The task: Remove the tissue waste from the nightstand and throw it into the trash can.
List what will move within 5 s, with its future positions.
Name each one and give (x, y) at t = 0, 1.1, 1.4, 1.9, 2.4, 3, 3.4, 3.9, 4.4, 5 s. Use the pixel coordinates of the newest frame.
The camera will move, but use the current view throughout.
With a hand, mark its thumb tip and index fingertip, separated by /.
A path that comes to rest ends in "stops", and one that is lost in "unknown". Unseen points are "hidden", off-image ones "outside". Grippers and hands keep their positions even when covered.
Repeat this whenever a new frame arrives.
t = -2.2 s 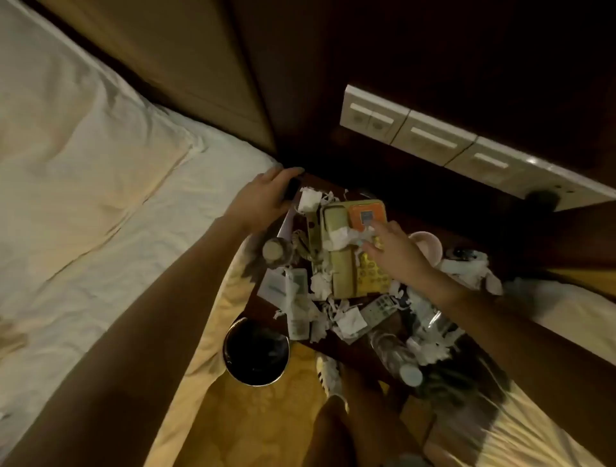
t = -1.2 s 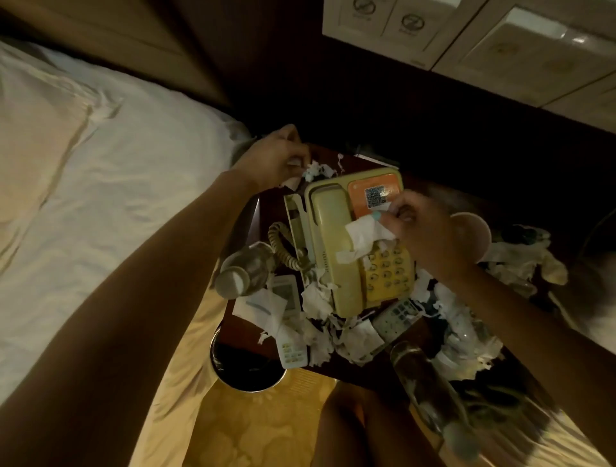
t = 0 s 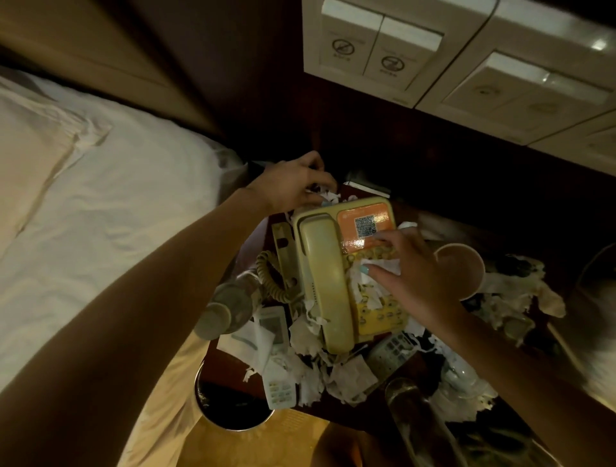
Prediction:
bunch of white tissue scraps: (323, 196) (288, 203) (303, 201) (262, 194) (234, 215) (117, 337) (138, 435) (244, 325) (255, 321) (240, 337)
bunch of torn white tissue: (389, 264) (461, 211) (432, 220) (426, 216) (382, 292) (404, 310) (357, 377) (306, 337) (363, 352) (402, 313)
left hand: (323, 200)/(332, 188) (298, 195)/(315, 175) (313, 200)/(325, 194) (283, 181)/(285, 176) (265, 179)/(258, 185) (132, 262)/(118, 285) (152, 402)/(143, 411) (253, 334)/(232, 307) (266, 324)/(252, 315) (240, 324)/(239, 330)
right hand: (366, 263)/(373, 231) (435, 210)/(429, 209) (410, 237)/(405, 223) (418, 216)/(419, 212) (365, 306)/(360, 282) (395, 305)/(411, 318) (328, 381)/(328, 359) (306, 343)/(304, 319) (347, 339)/(370, 347) (384, 290)/(393, 275)

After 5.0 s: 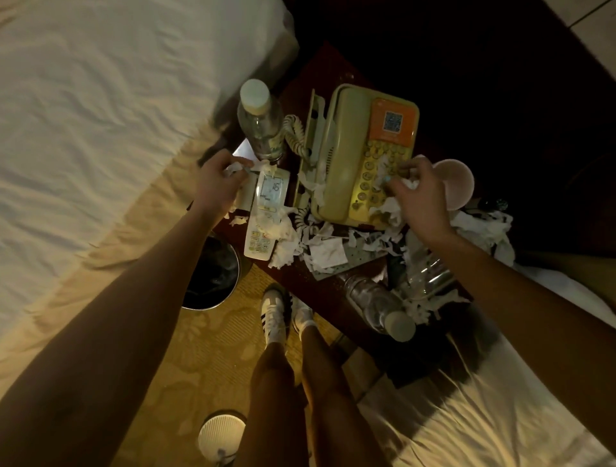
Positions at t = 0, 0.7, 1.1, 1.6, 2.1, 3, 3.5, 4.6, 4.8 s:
bunch of white tissue scraps: (244, 177) (252, 186) (240, 184) (210, 222) (232, 257) (273, 245) (295, 252) (312, 273) (305, 276)
bunch of torn white tissue: (395, 200) (375, 193) (331, 213) (325, 219) (332, 259) (347, 263) (385, 251) (350, 261) (348, 259)
left hand: (248, 167)/(247, 167) (262, 162)/(257, 163) (247, 165)/(241, 169) (227, 195)/(209, 195) (238, 236)/(238, 236) (285, 226)/(277, 226) (291, 223)/(284, 222) (296, 261)/(293, 260) (289, 262)/(287, 261)
right hand: (389, 174)/(399, 168) (371, 166)/(376, 166) (314, 182)/(317, 160) (318, 182)/(324, 191) (327, 241)/(321, 234) (334, 248)/(346, 249) (389, 233)/(380, 243) (340, 261)/(337, 256) (336, 258)/(336, 255)

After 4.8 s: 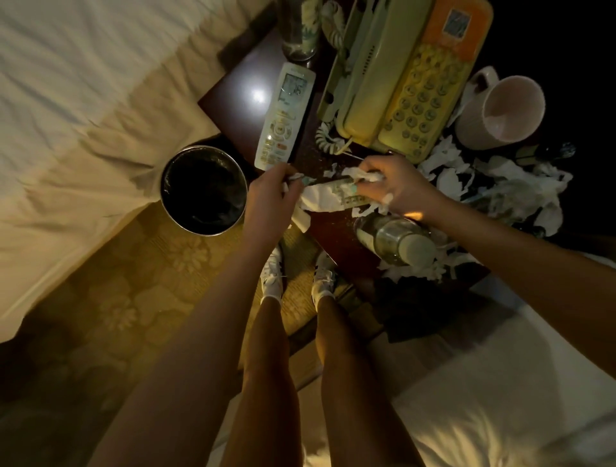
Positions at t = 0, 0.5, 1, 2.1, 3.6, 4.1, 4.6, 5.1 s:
bunch of white tissue scraps: (316, 198) (204, 168) (110, 208) (180, 193) hidden hidden hidden hidden
bunch of torn white tissue: (368, 187) (281, 136) (159, 181) (186, 192) hidden hidden hidden hidden
tissue scraps with cotton swab: (353, 156) (353, 156) (353, 156) (353, 156) (356, 156) (352, 156) (347, 157) (394, 165)
left hand: (301, 179)/(298, 178) (177, 152)/(175, 155) (85, 200)/(91, 205) (163, 184)/(160, 177) (328, 131)/(330, 125) (311, 122)/(307, 121) (313, 149)/(302, 148) (334, 168)/(336, 154)
right hand: (354, 184)/(355, 180) (253, 131)/(253, 127) (143, 175)/(142, 176) (188, 181)/(202, 168) (366, 159)/(363, 149) (363, 152)/(361, 147) (358, 153)/(360, 151) (406, 158)/(405, 159)

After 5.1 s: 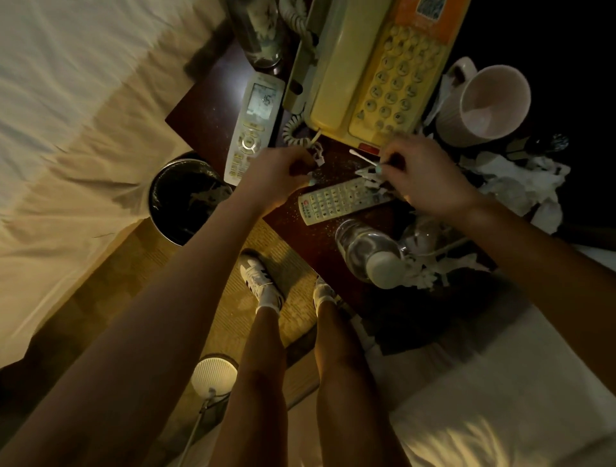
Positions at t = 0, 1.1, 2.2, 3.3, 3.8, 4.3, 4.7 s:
tissue scraps with cotton swab: (370, 170) (388, 163) (410, 169) (419, 191) (435, 178) (433, 155) (430, 156)
small white tissue scraps: (314, 177) (321, 155) (321, 151) (330, 167) (356, 198) (377, 223) (371, 227)
left hand: (309, 177)/(311, 162) (318, 151)/(318, 147) (318, 141)/(317, 141) (341, 163)/(345, 159) (359, 173)/(360, 179) (393, 216)/(402, 195) (390, 220)/(399, 205)
right hand: (381, 162)/(381, 164) (392, 162)/(388, 164) (408, 162)/(407, 142) (400, 201)/(403, 178) (427, 186)/(433, 189) (427, 164)/(427, 143) (421, 161)/(425, 163)

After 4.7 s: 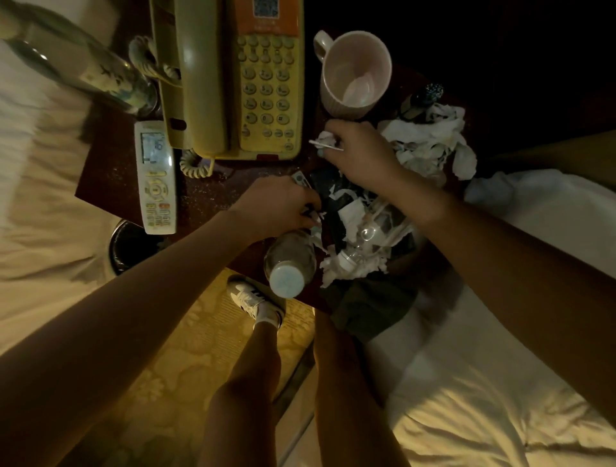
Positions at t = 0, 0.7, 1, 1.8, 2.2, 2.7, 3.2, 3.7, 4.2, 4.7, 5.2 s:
tissue scraps with cotton swab: (327, 143) (369, 143) (256, 126) (143, 279) (161, 266) (132, 275) hidden hidden hidden hidden hidden
small white tissue scraps: (315, 223) (314, 187) (240, 149) (146, 273) (176, 258) (176, 258) hidden hidden hidden hidden hidden
large wad of shredded tissue: (430, 138) (430, 138) (430, 138) (430, 138) (430, 138) (430, 138) (430, 138) (430, 138) (430, 138) (430, 138) (406, 177)
left hand: (317, 215)/(324, 197) (293, 183)/(291, 186) (183, 158)/(180, 168) (107, 292)/(105, 298) (136, 271)/(142, 265) (111, 271)/(114, 260) (74, 233)/(84, 209) (239, 355)/(239, 327) (357, 294)/(335, 269) (374, 266)/(348, 248) (349, 263)/(334, 251)
right hand: (324, 150)/(330, 150) (363, 146)/(349, 148) (239, 107)/(257, 141) (138, 272)/(138, 275) (150, 259)/(159, 249) (138, 268)/(142, 255) (91, 263)/(102, 238) (411, 292)/(404, 265) (385, 264)/(387, 232) (373, 248)/(362, 215) (402, 244)/(408, 242)

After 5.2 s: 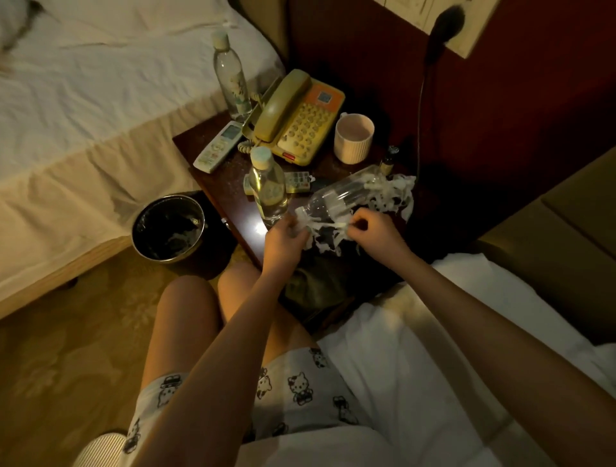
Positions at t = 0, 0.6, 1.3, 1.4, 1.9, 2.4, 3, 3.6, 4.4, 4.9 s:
large wad of shredded tissue: (371, 207) (343, 193) (362, 206) (363, 207) (353, 163) (218, 49) (62, 150) (155, 217) (146, 233) (146, 233)
empty clear plastic bottle: (345, 195) (338, 164) stops
left hand: (305, 227)/(299, 221) (304, 205)/(309, 197) (349, 223)/(344, 208) (346, 218)/(342, 210) (334, 164)/(330, 162) (189, 81)/(171, 69) (61, 164)/(66, 166) (153, 222)/(148, 218) (116, 187)/(112, 179) (114, 174)/(98, 153)
right hand: (348, 228)/(353, 232) (361, 182)/(360, 185) (371, 200)/(371, 201) (373, 202)/(376, 208) (368, 158)/(374, 153) (237, 31)/(238, 19) (83, 135)/(94, 131) (158, 215)/(168, 204) (125, 173)/(133, 160) (133, 168)/(142, 156)

